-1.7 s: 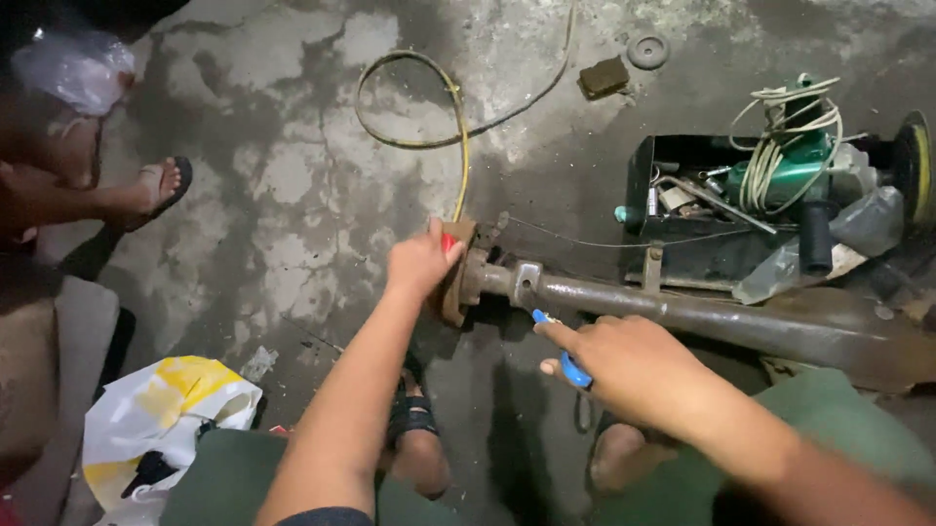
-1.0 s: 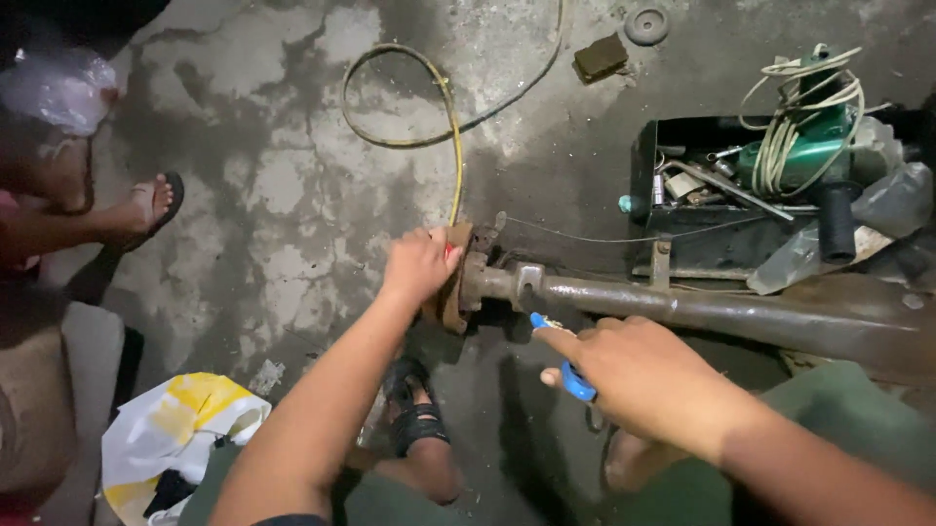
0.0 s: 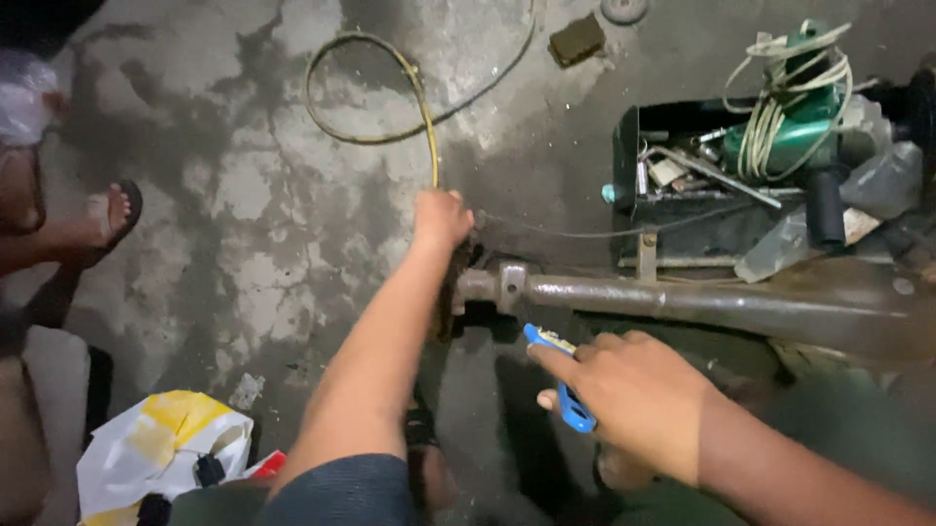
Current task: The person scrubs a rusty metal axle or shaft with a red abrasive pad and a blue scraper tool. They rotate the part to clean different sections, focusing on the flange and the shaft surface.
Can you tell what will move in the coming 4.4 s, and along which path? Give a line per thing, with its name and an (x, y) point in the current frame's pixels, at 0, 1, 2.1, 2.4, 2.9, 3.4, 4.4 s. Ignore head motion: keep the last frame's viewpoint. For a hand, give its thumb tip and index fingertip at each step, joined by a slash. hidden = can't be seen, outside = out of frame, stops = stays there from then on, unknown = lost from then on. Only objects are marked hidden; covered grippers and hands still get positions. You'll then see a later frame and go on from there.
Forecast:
red wire brush: hidden hidden (413, 280) (422, 278) (428, 257) hidden hidden
blue-handled brush: (562, 380) (568, 396) (560, 391) (558, 397) (555, 386) (425, 286) (424, 332)
left hand: (470, 212)/(450, 211) (441, 223)/(418, 228) (432, 278)/(395, 264) (442, 283)/(409, 266) (443, 254)/(413, 242) (424, 377)/(400, 368) (385, 316)/(365, 314)
right hand: (548, 403)/(535, 352) (624, 457)/(549, 375) (560, 424)/(551, 372) (599, 425)/(549, 371) (558, 419)/(543, 365) (431, 295)/(422, 281) (426, 362)/(426, 339)

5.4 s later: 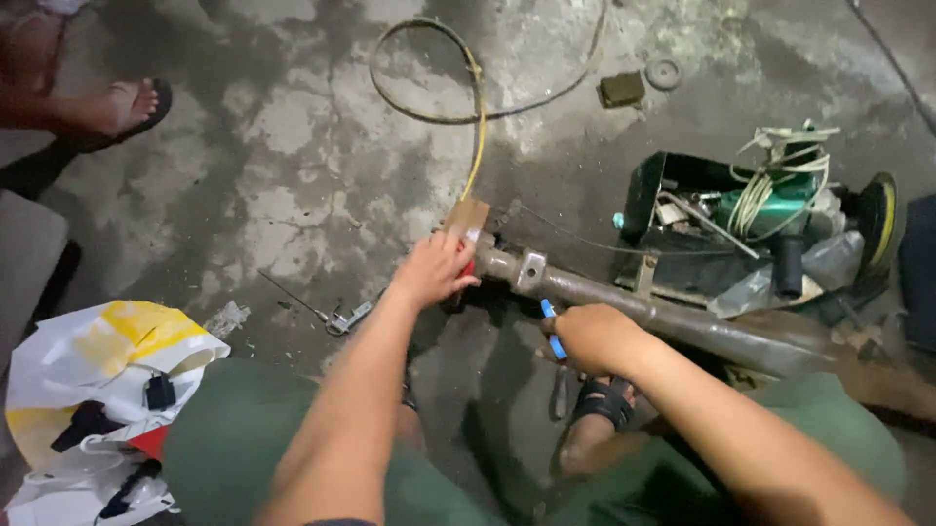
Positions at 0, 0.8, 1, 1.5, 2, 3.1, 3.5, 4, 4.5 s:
red wire brush: (467, 267) (477, 221) (486, 211) hidden hidden (464, 254) (441, 301) (462, 247) (470, 229)
blue-handled brush: (553, 330) (558, 332) (559, 333) (562, 342) (558, 355) (553, 357) (586, 336) (594, 338) (582, 345)
left hand: (475, 280)/(468, 244) (490, 225)/(465, 212) (494, 214)/(474, 204) (492, 202)/(473, 199) (488, 193)/(465, 194) (476, 260)/(450, 241) (457, 304)/(427, 288) (477, 252)/(449, 232) (485, 228)/(455, 222)
right hand: (573, 348)/(573, 345) (580, 345)/(577, 346) (576, 340)/(573, 345) (581, 348)/(578, 354) (584, 361)/(568, 363) (568, 363)/(565, 363) (609, 359)/(589, 346) (618, 362)/(590, 346) (607, 360)/(582, 351)

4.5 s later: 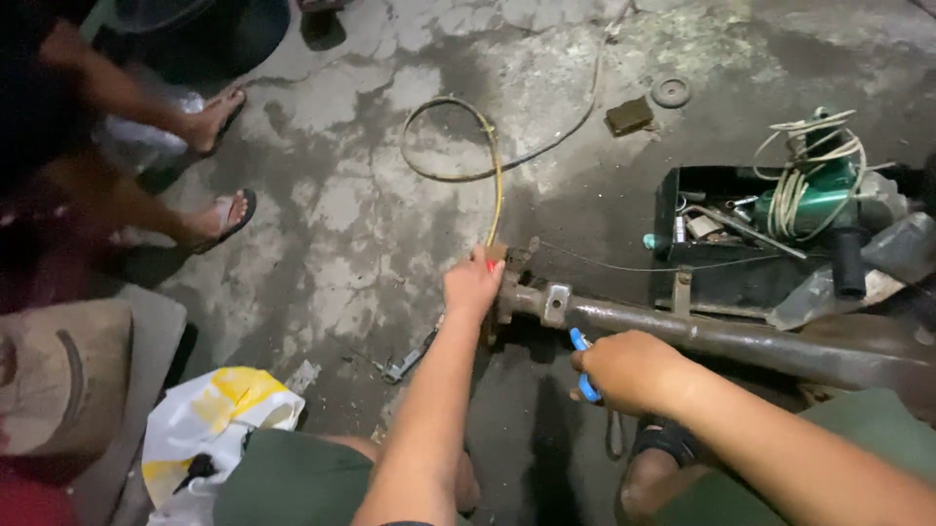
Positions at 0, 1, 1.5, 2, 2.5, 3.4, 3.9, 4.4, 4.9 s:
red wire brush: (490, 267) (492, 261) (489, 276) (481, 290) (489, 284) (486, 269) (480, 288) (473, 286) (463, 285)
blue-handled brush: (584, 365) (567, 364) (572, 369) (572, 366) (580, 374) stops
left hand: (503, 265)/(476, 262) (502, 260)/(481, 260) (501, 278)/(476, 269) (491, 290)/(465, 280) (501, 286)/(474, 274) (502, 264)/(485, 260) (487, 281)/(478, 280) (478, 280)/(469, 279) (468, 277)/(459, 280)
right hand: (607, 377)/(586, 372) (581, 375)/(578, 375) (587, 395)/(581, 377) (587, 382)/(580, 372) (596, 385)/(595, 384) (608, 395)/(605, 396) (600, 386)/(592, 383) (609, 386)/(598, 383) (602, 392)/(591, 390)

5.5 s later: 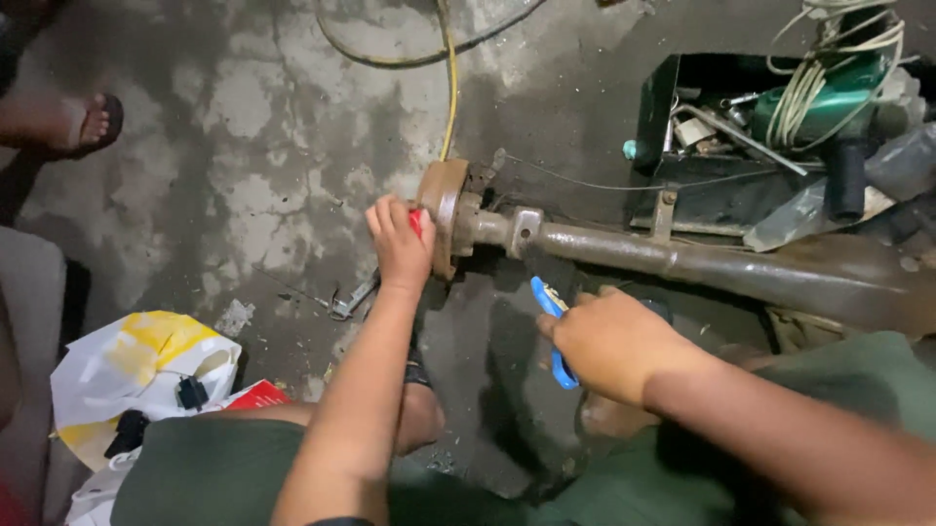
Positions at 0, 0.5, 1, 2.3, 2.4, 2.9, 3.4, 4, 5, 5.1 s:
red wire brush: (415, 222) (417, 237) hidden (530, 355) (529, 357) (540, 301) (492, 277) (455, 208) (442, 175) (427, 222)
blue-handled brush: (556, 333) (563, 292) (532, 309) (535, 318) (528, 315) (448, 269) (343, 225) (370, 202) (285, 213) (269, 206)
left hand: (423, 214)/(409, 213) (422, 230)/(412, 237) (493, 299)/(487, 294) (533, 334)/(544, 303) (533, 336)/(542, 302) (457, 268)/(440, 258) (340, 199)/(305, 174) (382, 204)/(376, 198) (273, 191)/(292, 195) (272, 194)/(295, 202)
right hand: (577, 358)/(562, 352) (555, 323)/(550, 293) (495, 338)/(509, 297) (547, 379)/(518, 340) (546, 375)/(502, 312) (536, 313)/(516, 278) (483, 271)/(489, 264) (443, 230)/(457, 184) (425, 187)/(454, 162) (422, 233)/(429, 203)

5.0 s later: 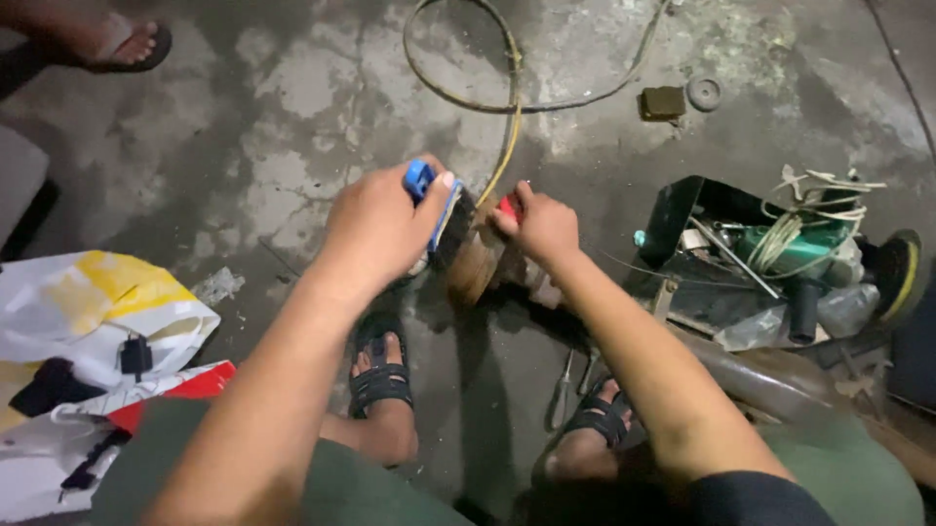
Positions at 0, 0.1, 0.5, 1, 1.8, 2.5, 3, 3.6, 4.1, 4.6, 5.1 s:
red wire brush: (507, 212) (486, 249) (480, 261) (493, 223) (494, 257) (496, 248) (496, 240) (531, 193) (502, 215) (490, 218) (475, 205)
blue-handled brush: (436, 205) (429, 194) (412, 194) (443, 215) (451, 229) (455, 224) (442, 215) (487, 229) (456, 211) (421, 184) (422, 198)
left hand: (442, 183)/(441, 191) (444, 186)/(447, 198) (429, 196)/(420, 204) (452, 225)/(449, 210) (462, 237)/(450, 240) (465, 225)/(453, 234) (452, 220)/(450, 218) (489, 233)/(487, 212) (463, 225)/(452, 208) (424, 187)/(420, 182) (420, 204)/(415, 190)
right hand: (492, 217)/(519, 204) (478, 256)/(493, 233) (478, 280)/(482, 237) (482, 236)/(506, 217) (488, 278)/(497, 235) (487, 259)/(505, 250) (488, 248)/(499, 222) (517, 192)/(533, 190) (489, 224)/(504, 198) (486, 230)/(496, 201) (472, 219)/(483, 193)

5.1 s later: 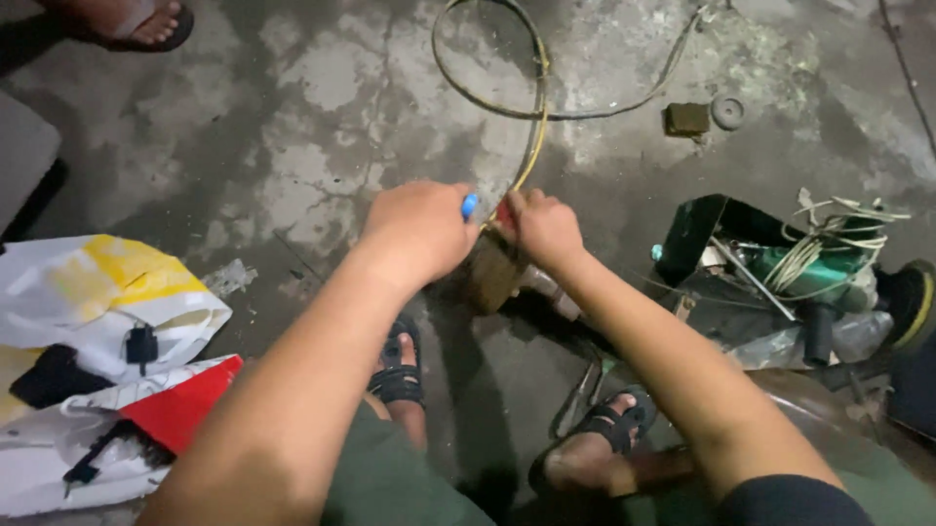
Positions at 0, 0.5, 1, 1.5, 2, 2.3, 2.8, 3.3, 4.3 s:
red wire brush: (506, 213) (496, 227) (485, 241) (504, 226) (478, 278) (518, 227) (503, 276) (539, 244) (555, 239)
blue-handled brush: (469, 206) (435, 197) (429, 188) (445, 183) (445, 176) (436, 176) (442, 185) (480, 208) (482, 223)
left hand: (470, 212)/(460, 197) (432, 203)/(424, 212) (426, 196)/(422, 183) (446, 189)/(439, 191) (447, 176)/(444, 188) (447, 183)/(440, 191) (453, 185)/(442, 184) (487, 212)/(488, 195) (490, 218)/(482, 214)
right hand: (502, 226)/(516, 202) (469, 281)/(470, 278) (491, 245)/(504, 245) (494, 244)/(523, 222) (490, 274)/(494, 255) (509, 233)/(536, 224) (501, 297)/(518, 260) (525, 255)/(560, 242) (545, 246)/(564, 226)

